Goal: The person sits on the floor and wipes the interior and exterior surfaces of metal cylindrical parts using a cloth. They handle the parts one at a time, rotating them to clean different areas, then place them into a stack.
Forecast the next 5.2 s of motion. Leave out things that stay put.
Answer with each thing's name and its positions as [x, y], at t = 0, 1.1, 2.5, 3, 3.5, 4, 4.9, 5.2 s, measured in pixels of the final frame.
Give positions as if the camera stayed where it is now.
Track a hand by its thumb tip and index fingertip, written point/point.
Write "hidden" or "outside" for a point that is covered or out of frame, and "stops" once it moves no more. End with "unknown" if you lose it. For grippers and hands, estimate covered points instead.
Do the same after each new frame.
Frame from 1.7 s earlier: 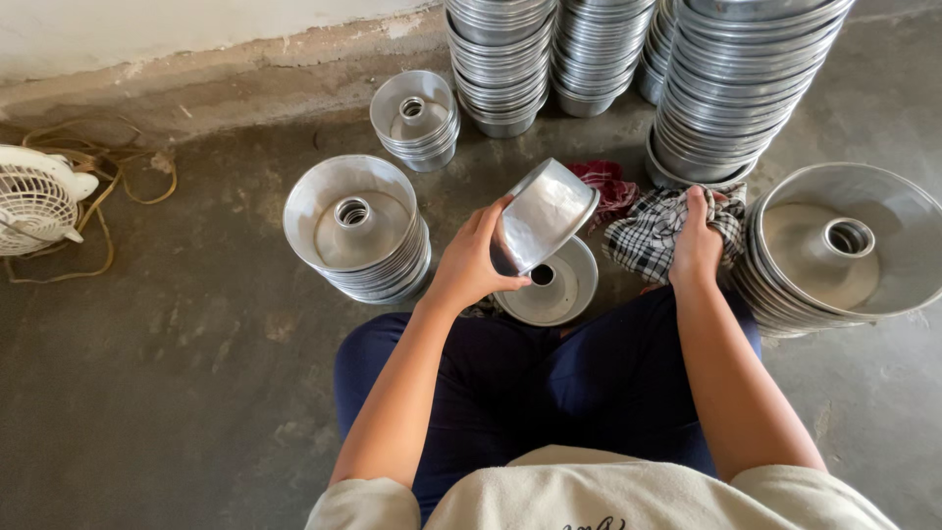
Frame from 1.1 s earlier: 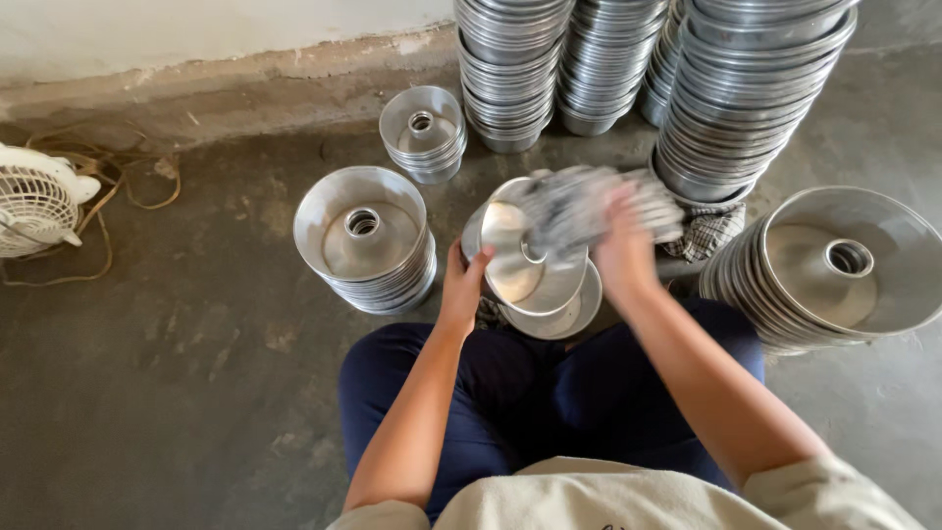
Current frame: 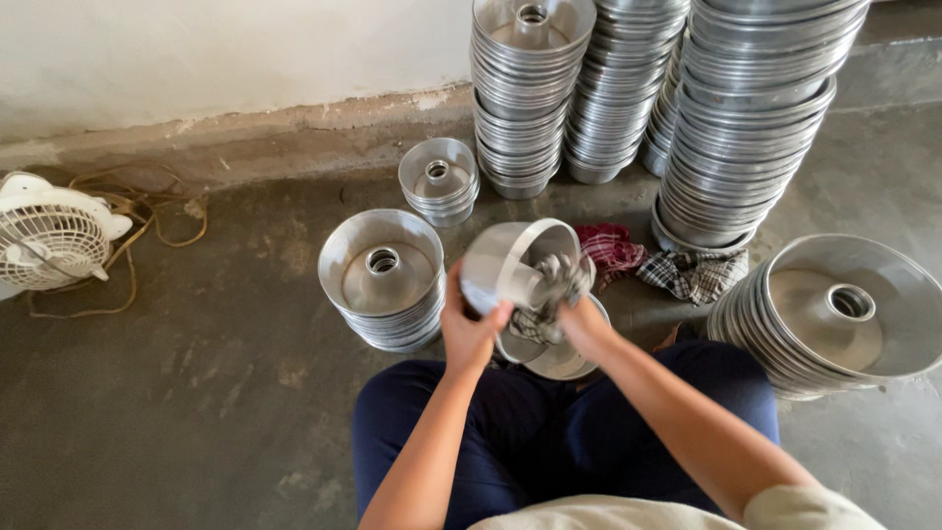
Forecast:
aluminum tube cake pan: [518, 272] [509, 281] [545, 275] [538, 269] [529, 257] [532, 254] [520, 255] [517, 291]
black and white checkered cloth: [553, 291] [502, 351] [537, 293] [524, 304] [504, 301] [502, 300] [499, 297] [498, 326]
left hand: [509, 301]/[473, 259] [491, 303]/[455, 265] [529, 315]/[482, 272] [521, 316]/[475, 276] [510, 300]/[455, 267] [514, 303]/[459, 269] [491, 298]/[447, 266] [471, 294]/[450, 264]
right hand: [548, 296]/[534, 285] [522, 360]/[511, 321] [523, 338]/[529, 319] [527, 336]/[526, 319] [520, 324]/[512, 308] [519, 322]/[506, 300] [515, 330]/[497, 305] [540, 347]/[509, 329]

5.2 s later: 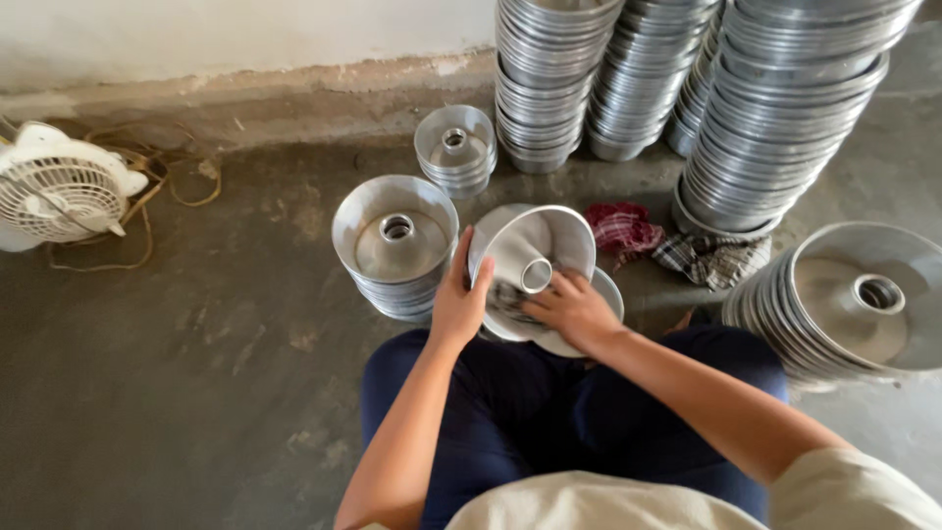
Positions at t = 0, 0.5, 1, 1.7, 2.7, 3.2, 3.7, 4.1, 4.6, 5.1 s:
aluminum tube cake pan: [531, 268] [556, 297] [534, 259] [540, 265] [519, 265] [596, 259] [860, 288] stops
aluminum tube cake pan: [395, 230] [395, 230] [395, 230] [395, 230] [395, 230] [395, 230] [395, 230] [395, 230] [395, 230] [375, 240]
black and white checkered cloth: [511, 302] [615, 278] [561, 250] [629, 250] [584, 261] [689, 271] outside [915, 288] [594, 284] [461, 212]
left hand: [487, 266]/[466, 235] [498, 287]/[492, 279] [515, 268]/[519, 260] [454, 266]/[477, 245] [554, 294]/[534, 275] [638, 337]/[638, 304] [668, 322]/[670, 302] [445, 253]/[441, 236] [348, 244]/[327, 248] [338, 247]/[324, 239]
right hand: [552, 325]/[522, 305] [611, 323]/[594, 279] [570, 283]/[581, 242] [621, 250]/[627, 213] [576, 261]/[586, 276] [666, 278]/[673, 268] outside [888, 274]/[914, 271] [579, 276]/[596, 269] [445, 225]/[474, 215]

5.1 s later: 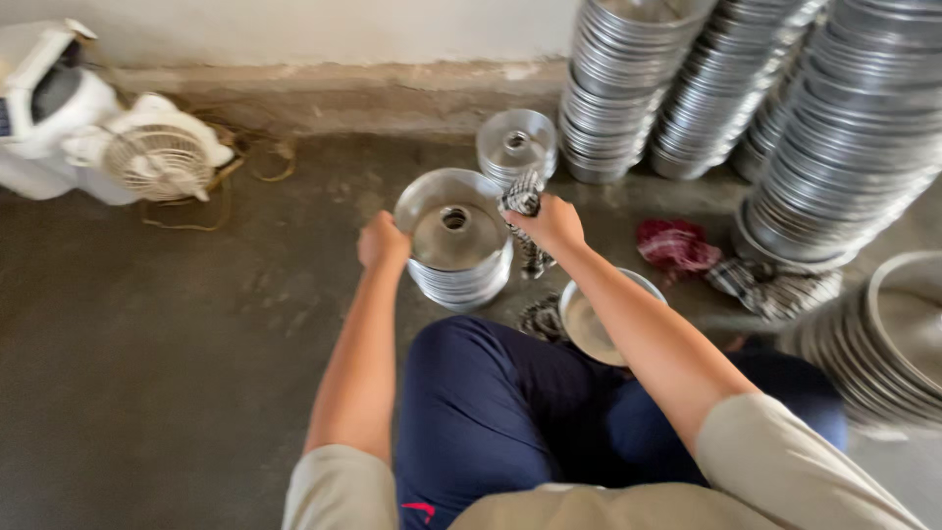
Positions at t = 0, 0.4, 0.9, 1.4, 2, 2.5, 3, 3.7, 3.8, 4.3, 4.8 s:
aluminum tube cake pan: [453, 219] [447, 226] [445, 221] [448, 223] [528, 207] [645, 225] [665, 246] [636, 244] [622, 244] [602, 255] [573, 257]
black and white checkered cloth: [525, 209] [519, 227] [514, 208] [516, 217] [618, 220] [737, 289] [735, 277] [736, 279] [731, 282] [570, 226] [580, 254]
left hand: [405, 231]/[393, 223] [397, 228]/[395, 220] [398, 231]/[389, 218] [405, 238]/[397, 216] [505, 244]/[469, 199] [595, 287]/[569, 207] [601, 313]/[591, 234] [606, 304]/[568, 231] [599, 283]/[551, 238] [560, 267]/[542, 253] [562, 275]/[538, 249]
right hand: [510, 219]/[538, 214] [503, 223]/[523, 213] [505, 213]/[524, 203] [510, 217]/[524, 199] [601, 219]/[608, 205] [747, 261]/[747, 262] [741, 250]/[741, 253] [771, 245]/[809, 272] [782, 248]/[802, 268] [583, 251]/[590, 238] [565, 276]/[562, 254]

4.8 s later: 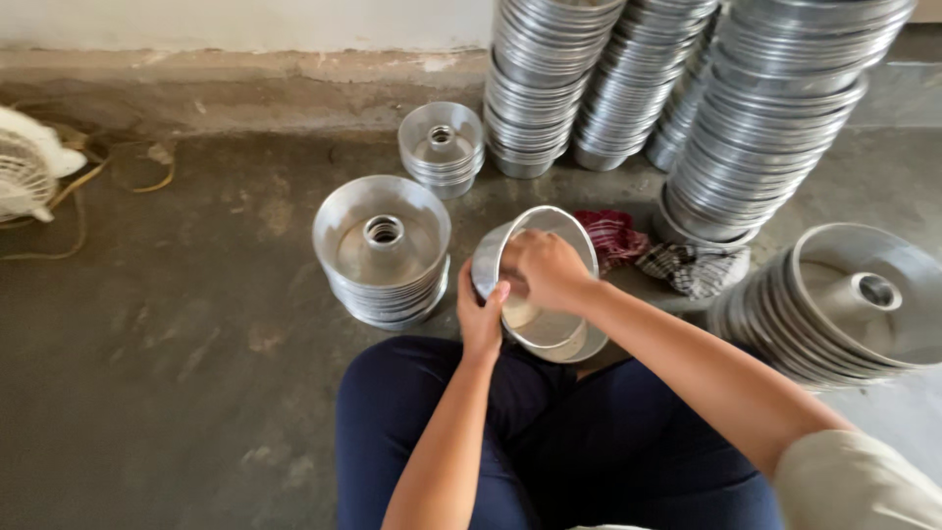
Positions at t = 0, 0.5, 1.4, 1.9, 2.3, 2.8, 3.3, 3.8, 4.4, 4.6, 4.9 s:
aluminum tube cake pan: [534, 275] [523, 259] [544, 270] [540, 274] [570, 276] [566, 315] [528, 242] [557, 296] [529, 258] [531, 254] [531, 288]
black and white checkered cloth: [531, 263] [540, 286] [549, 298] [553, 309] [553, 257] [583, 299] [534, 253] [564, 220] [585, 247] [523, 242] [552, 213]
left hand: [514, 286]/[485, 258] [502, 285]/[464, 253] [516, 288]/[486, 249] [522, 296]/[489, 251] [523, 294]/[502, 254] [500, 267]/[510, 253] [509, 268]/[514, 256] [512, 282]/[527, 281] [481, 276]/[490, 258] [498, 276]/[508, 262] [502, 282]/[517, 273]
right hand: [517, 287]/[511, 263] [546, 271]/[540, 265] [570, 320]/[577, 324] [525, 320]/[544, 278] [516, 275]/[508, 255] [596, 338]/[581, 296] [551, 304]/[552, 273] [577, 213]/[573, 212] [565, 294]/[564, 272] [538, 298]/[519, 277] [567, 246]/[570, 207]

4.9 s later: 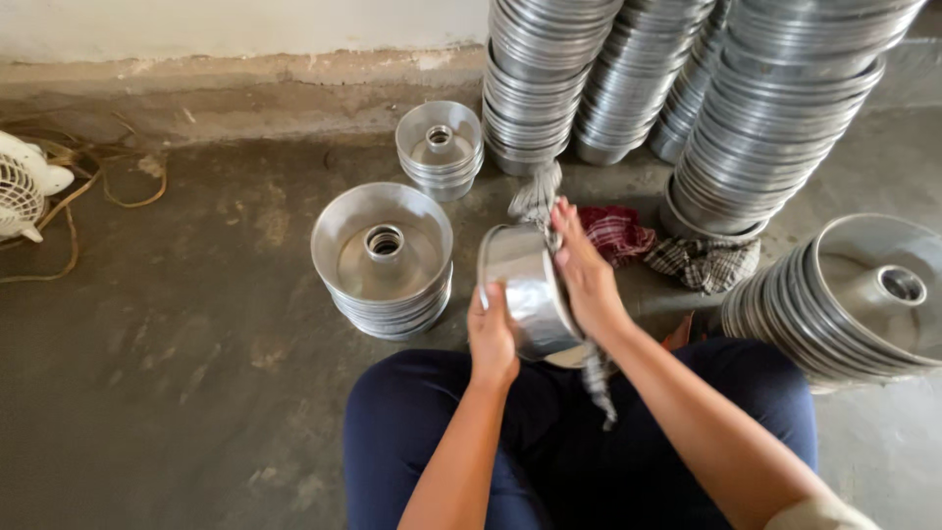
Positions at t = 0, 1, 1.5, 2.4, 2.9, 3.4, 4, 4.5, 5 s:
aluminum tube cake pan: [527, 291] [526, 285] [540, 285] [576, 272] [858, 199] outside [892, 334] stops
black and white checkered cloth: [548, 213] [576, 272] [586, 293] [634, 362] [779, 359] [851, 404] [732, 293] [476, 291] [475, 292]
left hand: [497, 285]/[512, 275] [481, 282]/[497, 272] [516, 288]/[528, 294] [572, 344]/[592, 333] [745, 302]/[709, 226] [856, 283]/[811, 248] [552, 266]/[540, 235] [337, 248]/[301, 230] [341, 253]/[323, 252]
right hand: [564, 248]/[566, 206] [549, 290]/[566, 279] [580, 220]/[568, 225] [631, 288]/[647, 278] [881, 284]/[879, 284] outside [746, 268]/[768, 228] [431, 243]/[461, 215] [456, 240]/[466, 228]

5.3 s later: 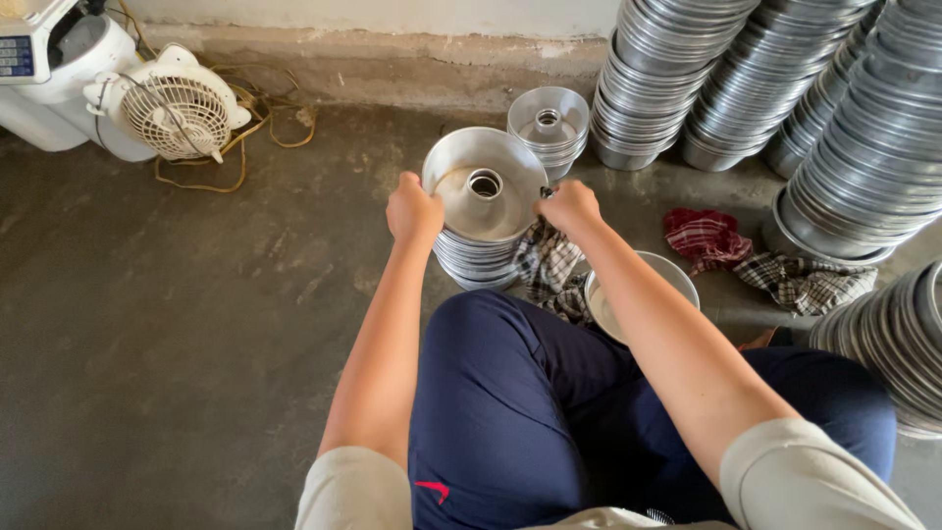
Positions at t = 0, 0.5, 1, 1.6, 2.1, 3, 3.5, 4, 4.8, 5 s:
aluminum tube cake pan: [483, 184] [483, 186] [476, 199] [474, 197] [475, 201] [475, 204] [446, 142] [575, 193] [630, 226] [644, 232]
black and white checkered cloth: [546, 258] [536, 264] [548, 264] [533, 254] [553, 217] [497, 288] [492, 246] [609, 279] [816, 272] [809, 266]
left hand: [433, 193]/[418, 183] [435, 205]/[417, 190] [433, 197]/[409, 193] [415, 208]/[408, 202] [426, 220]/[408, 206] [423, 229]/[413, 212] [413, 227]/[397, 212] [487, 217]/[519, 199] [619, 228]/[601, 184] [633, 239]/[618, 193]
right hand: [533, 207]/[552, 192] [532, 211]/[549, 196] [530, 217]/[544, 198] [528, 212]/[549, 187] [527, 175]/[544, 159] [440, 248]/[459, 249] [440, 198]/[464, 186] [643, 231]/[643, 222] outside/[886, 235] [919, 227]/[856, 229]

